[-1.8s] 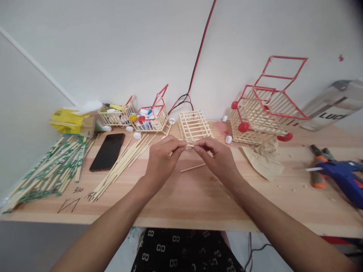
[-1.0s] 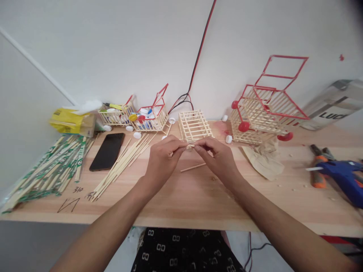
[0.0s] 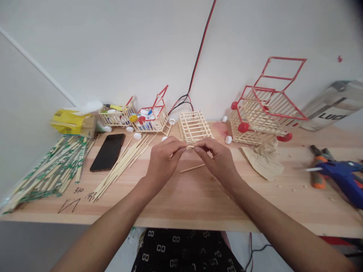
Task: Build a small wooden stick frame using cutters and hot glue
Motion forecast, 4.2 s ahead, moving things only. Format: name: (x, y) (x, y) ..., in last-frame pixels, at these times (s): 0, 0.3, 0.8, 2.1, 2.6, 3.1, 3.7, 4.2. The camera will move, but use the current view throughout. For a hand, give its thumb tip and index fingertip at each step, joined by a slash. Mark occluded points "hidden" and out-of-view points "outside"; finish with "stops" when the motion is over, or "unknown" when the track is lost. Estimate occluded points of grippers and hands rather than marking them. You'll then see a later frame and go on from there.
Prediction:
angled glued wooden stick piece: (190, 147) (190, 146) (190, 146) (190, 147) (190, 147) (190, 147) (197, 135) (197, 131)
left hand: (186, 148)/(190, 148) (186, 148)/(191, 147) (186, 148)/(191, 148) (186, 148)/(191, 148) (186, 148)/(191, 148) (186, 148)/(191, 147) (193, 137)/(197, 138) (193, 134)/(197, 134)
right hand: (197, 148)/(194, 150) (196, 149)/(193, 150) (196, 148)/(193, 150) (196, 148)/(193, 150) (196, 149)/(193, 151) (197, 149)/(193, 150) (204, 138)/(202, 140) (204, 134)/(201, 137)

